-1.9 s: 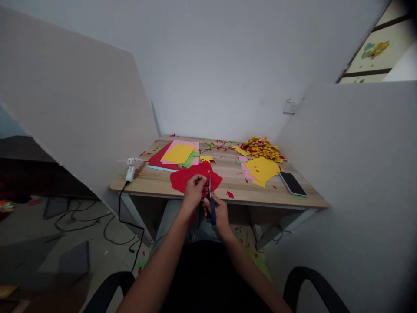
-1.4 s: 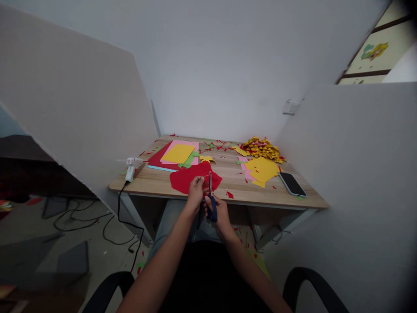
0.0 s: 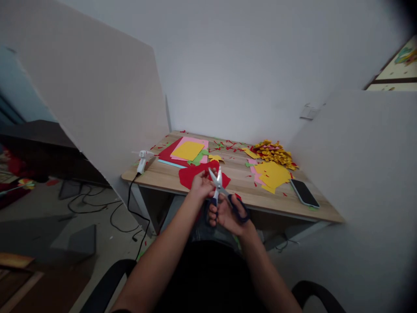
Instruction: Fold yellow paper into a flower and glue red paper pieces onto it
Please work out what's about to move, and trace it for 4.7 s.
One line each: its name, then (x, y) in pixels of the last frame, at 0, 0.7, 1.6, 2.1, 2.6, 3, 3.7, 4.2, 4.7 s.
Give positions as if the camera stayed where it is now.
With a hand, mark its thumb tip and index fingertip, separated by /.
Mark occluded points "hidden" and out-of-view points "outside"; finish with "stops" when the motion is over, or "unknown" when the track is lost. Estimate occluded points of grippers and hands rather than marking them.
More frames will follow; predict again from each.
dark-handled scissors: (220, 189) (235, 167) (244, 170) stops
small red paper piece: (210, 177) (205, 160) (213, 146) (213, 146) (215, 156) (215, 155) (214, 159) stops
small red paper piece: hidden hidden (216, 153) (226, 153) (223, 157) (220, 159) stops
left hand: (209, 172)/(208, 170) (202, 159)/(203, 157) (212, 148)/(213, 146) (212, 147)/(209, 148) (213, 156)/(214, 156) (212, 155)/(213, 153) (212, 159)/(213, 158) stops
right hand: (234, 194)/(214, 196) (235, 170)/(239, 165) (220, 156)/(215, 152) (226, 154)/(227, 155) (223, 158)/(222, 156) (221, 161)/(220, 157) (221, 160)/(221, 156) (219, 162)/(218, 163) (222, 162)/(218, 162)

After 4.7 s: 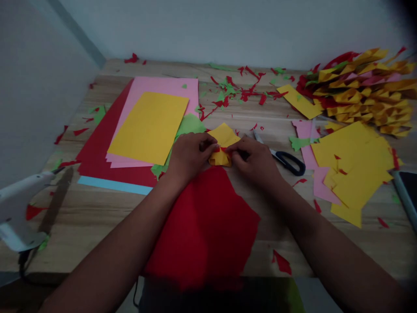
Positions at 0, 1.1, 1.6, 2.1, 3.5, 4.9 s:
white hot glue gun: (13, 200) (13, 200) (13, 200) (8, 208) (286, 112) (224, 179)
small red paper piece: (225, 150) (233, 154) (233, 156) (236, 160) hidden hidden
left hand: (216, 146)/(215, 144) (210, 128)/(208, 130) unknown
right hand: (233, 153)/(225, 154) (244, 147)/(236, 140) (237, 152)/(233, 147) (240, 151)/(235, 149) (239, 160)/(249, 154) (215, 236)/(208, 243)

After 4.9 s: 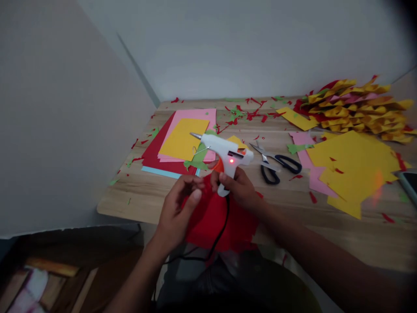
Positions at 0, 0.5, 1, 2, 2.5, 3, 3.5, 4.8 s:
white hot glue gun: (226, 154) (254, 147) (284, 147) (251, 168) (252, 165) (250, 165) (256, 154) (251, 166)
small red paper piece: (225, 151) (225, 151) (225, 151) (227, 157) (228, 160) (228, 161) (227, 160) (229, 164)
left hand: (200, 194)/(201, 185) (186, 276)/(188, 281) unknown
right hand: (219, 175)/(217, 190) (240, 163)/(232, 161) (272, 155)/(262, 160) (243, 176)/(248, 180) (245, 174)/(249, 180) (245, 175)/(252, 183) (247, 161)/(248, 167) (245, 176)/(253, 190)

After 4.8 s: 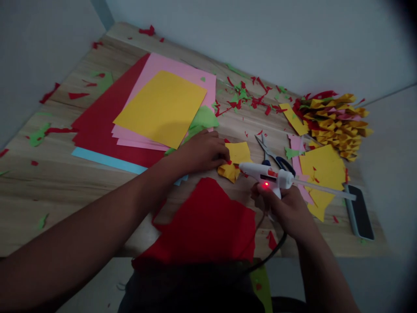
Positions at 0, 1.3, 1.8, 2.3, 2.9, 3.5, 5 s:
right hand: (255, 186)/(256, 198) (254, 183)/(264, 207) (254, 182)/(264, 205) (254, 182)/(264, 205) (254, 183)/(266, 207) (254, 183)/(265, 205) (255, 184)/(260, 205)

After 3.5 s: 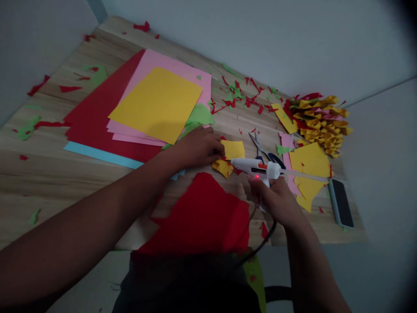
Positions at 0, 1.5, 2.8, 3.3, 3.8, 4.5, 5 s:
white hot glue gun: (257, 169) (259, 170) (258, 170) (256, 168) (261, 164) (277, 160) (252, 151)
small red paper piece: (237, 171) (237, 171) (237, 171) (237, 171) (237, 171) (237, 171) (231, 160)
right hand: (247, 177)/(258, 197) (249, 178)/(253, 198) (247, 179)/(249, 194) (246, 176)/(247, 191) (250, 171)/(247, 185) (263, 161)/(254, 165) (238, 157)/(231, 158)

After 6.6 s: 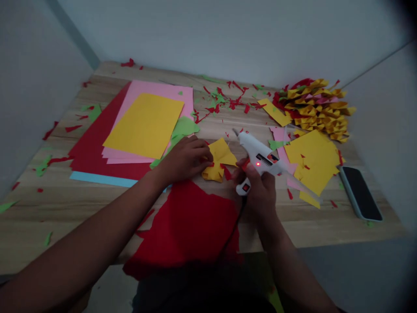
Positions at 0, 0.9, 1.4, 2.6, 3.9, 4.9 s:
white hot glue gun: (258, 156) (243, 174) (243, 173) (242, 176) (187, 115) (201, 133)
small red paper piece: (227, 173) (227, 173) (227, 173) (227, 173) (224, 168) (218, 164)
left hand: (208, 163)/(209, 162) (210, 166)/(211, 164) (210, 166)/(211, 164) (210, 166)/(211, 164) (196, 138)/(199, 150) (208, 153)/(210, 165)
right hand: (247, 166)/(239, 169) (235, 185)/(244, 206) (235, 184)/(245, 208) (234, 187)/(247, 211) (232, 171)/(233, 168) (223, 166)/(224, 165)

